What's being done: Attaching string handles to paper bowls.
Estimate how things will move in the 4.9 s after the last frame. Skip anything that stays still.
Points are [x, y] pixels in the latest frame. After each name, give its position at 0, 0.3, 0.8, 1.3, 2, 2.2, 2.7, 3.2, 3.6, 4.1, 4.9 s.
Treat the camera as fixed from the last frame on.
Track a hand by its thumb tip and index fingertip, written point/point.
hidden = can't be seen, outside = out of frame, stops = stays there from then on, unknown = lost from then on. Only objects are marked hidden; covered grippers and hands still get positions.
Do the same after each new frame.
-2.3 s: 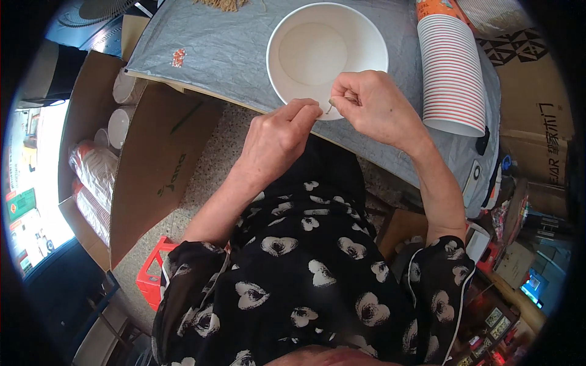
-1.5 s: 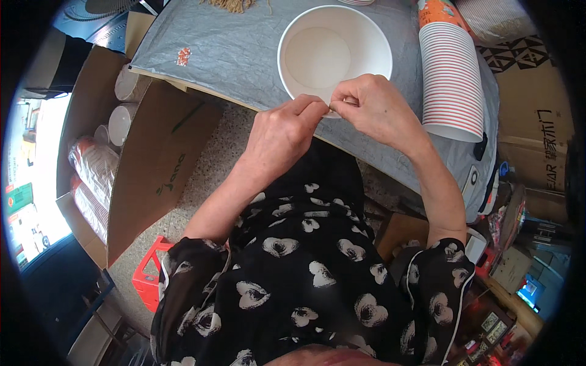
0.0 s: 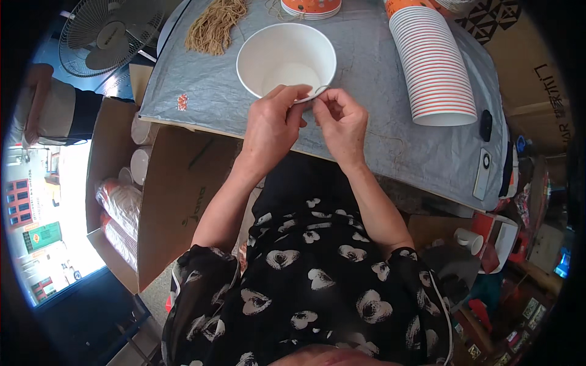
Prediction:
paper bowl with white interior: [287, 63] [282, 56] [274, 59] stops
piece of tan twine: [322, 89] [315, 106] [312, 120] [312, 115] [324, 114] [332, 102] [317, 82] [326, 83] [326, 85] [326, 85] [320, 86]
left hand: [302, 103]/[308, 92] [286, 95]/[289, 76] [309, 115]/[312, 119] [310, 116]/[313, 119] [313, 89]/[322, 82] [320, 79]/[319, 74] [311, 50]/[321, 59] [322, 67]/[331, 89] [314, 76]/[326, 96] [311, 81]/[314, 84] [306, 92]/[307, 92]
right hand: [316, 103]/[318, 103] [323, 126]/[324, 128] [325, 146]/[321, 148] [321, 134]/[316, 136] [335, 137]/[335, 135] [348, 123]/[345, 121] [342, 89]/[339, 86] [334, 80]/[337, 78] [337, 78]/[338, 83] stops

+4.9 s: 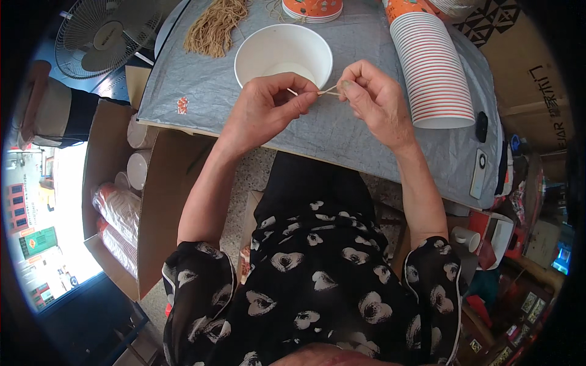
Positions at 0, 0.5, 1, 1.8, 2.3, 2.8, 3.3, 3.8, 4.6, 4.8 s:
piece of tan twine: [328, 91] [321, 96] [315, 97] [316, 88] [313, 92] [315, 95] stops
left hand: [314, 97]/[314, 97] [312, 106]/[312, 99] [309, 102]/[307, 92] [306, 94]/[307, 90] [308, 96]/[308, 92] [309, 101]/[310, 95] [308, 102]/[307, 99] [308, 106]/[303, 105] [307, 104]/[303, 101] [305, 102]/[304, 96]
right hand: [344, 84]/[342, 87] [329, 84]/[323, 87] [320, 90]/[315, 95] [316, 103]/[318, 94] [318, 98]/[316, 97] [324, 90]/[317, 94] [318, 96]/[310, 93] [317, 104]/[312, 100] [319, 96]/[315, 98] [319, 94]/[314, 97]

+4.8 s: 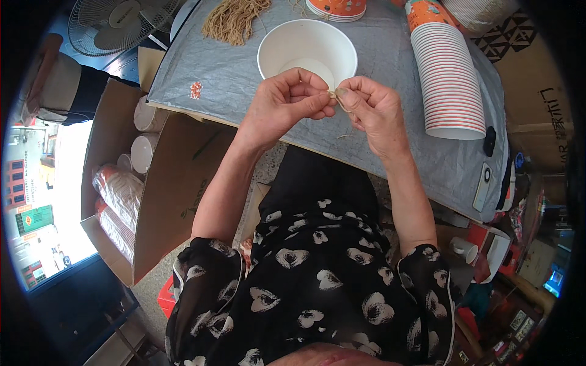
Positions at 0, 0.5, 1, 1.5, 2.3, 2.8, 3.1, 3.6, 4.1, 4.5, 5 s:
paper bowl with white interior: [307, 57] [307, 57] [307, 57] [307, 57] [303, 59] [296, 58] stops
piece of tan twine: [335, 96] [338, 95] [346, 87] [351, 84] [403, 81] [406, 93] [409, 90] [403, 89] [396, 100] [349, 132] [343, 120]
left hand: [327, 97]/[326, 91] [320, 102]/[328, 73] [334, 94]/[339, 79] [324, 90]/[326, 85] [318, 105]/[325, 93] [327, 95]/[328, 86] [328, 95]/[328, 86] [388, 141]/[388, 131] [327, 133]/[327, 134] [332, 139]/[328, 138] [335, 143]/[330, 140]
right hand: [341, 91]/[335, 93] [349, 87]/[342, 89] [351, 79]/[344, 78] [367, 87]/[360, 89] [447, 90]/[437, 81] [448, 108]/[439, 99] [455, 106]/[444, 98] [437, 94]/[426, 93] [414, 107]/[411, 110] [375, 114]/[373, 101] [345, 144]/[342, 141]

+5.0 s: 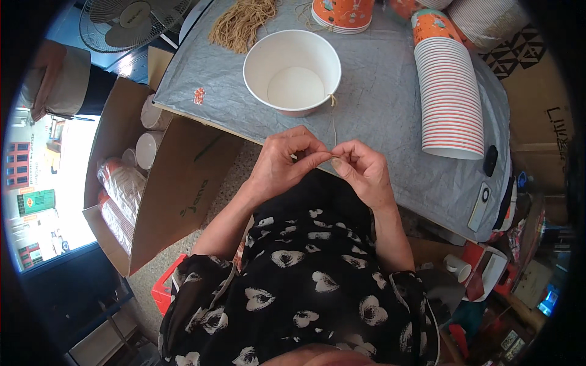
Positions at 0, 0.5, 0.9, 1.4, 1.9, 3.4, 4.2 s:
paper bowl with white interior: [292, 72] [292, 70] [318, 61] [321, 74] [313, 85] [309, 84] [304, 64]
piece of tan twine: [335, 135] [387, 106] outside [319, 62] [316, 75] [312, 73] [304, 58]
left hand: [326, 157]/[321, 155] [255, 103]/[259, 87] [301, 107]/[305, 81] [291, 114]/[296, 102] [281, 132]/[289, 121] [281, 132]/[288, 122] [314, 103]/[323, 96]
right hand: [336, 159]/[333, 156] [419, 83]/[417, 84] outside [327, 90]/[332, 91] [310, 110]/[314, 114] [301, 118]/[300, 120] [325, 103]/[332, 99]

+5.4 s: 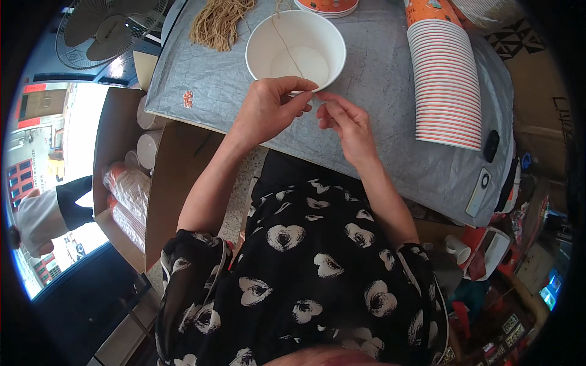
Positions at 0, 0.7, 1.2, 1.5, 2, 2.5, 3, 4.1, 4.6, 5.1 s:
paper bowl with white interior: [296, 55] [296, 53] [279, 50] stops
piece of tan twine: [288, 51] [299, 67] [291, 57] [288, 70] [288, 79] [293, 68] [308, 53] [313, 43] [307, 49] [302, 51]
left hand: [308, 96]/[313, 87] [311, 95]/[315, 88] [308, 90]/[307, 78] [289, 62]/[286, 39] [280, 72]/[272, 35] [273, 60]/[282, 33] [295, 45]/[319, 58] [298, 52]/[307, 56] [299, 57]/[304, 54] [299, 60]/[297, 52]
right hand: [330, 102]/[318, 97] [346, 111]/[344, 111] [331, 89]/[335, 89] [329, 87]/[330, 89] [298, 75]/[300, 69] [303, 52]/[311, 54] [313, 31]/[322, 32] [320, 33]/[321, 34] [310, 33]/[311, 36] [303, 43]/[306, 48]

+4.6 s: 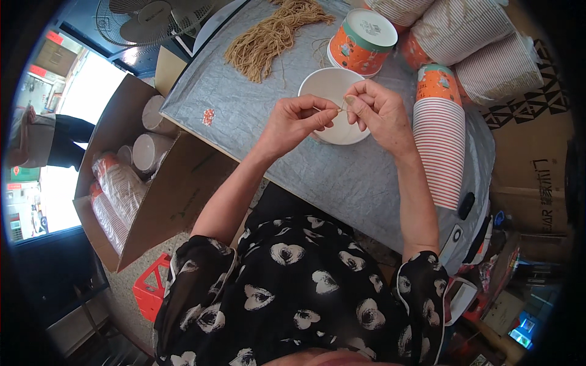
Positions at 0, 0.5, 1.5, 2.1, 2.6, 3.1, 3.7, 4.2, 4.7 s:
piece of tan twine: [341, 109] [336, 110] [333, 116] [334, 119] [337, 119] [336, 118] [337, 123] [337, 125] [333, 126]
left hand: [332, 114]/[335, 111] [331, 116]/[330, 108] [324, 114]/[325, 108] [327, 119]/[328, 115] [331, 123]/[331, 117] [330, 122]/[331, 122] [329, 125]/[327, 122] stops
right hand: [349, 97]/[347, 100] [340, 104]/[340, 108] [337, 125]/[339, 115] [337, 124]/[338, 121] [340, 121]/[337, 120] [343, 117]/[336, 116] [338, 124]/[335, 123] stops

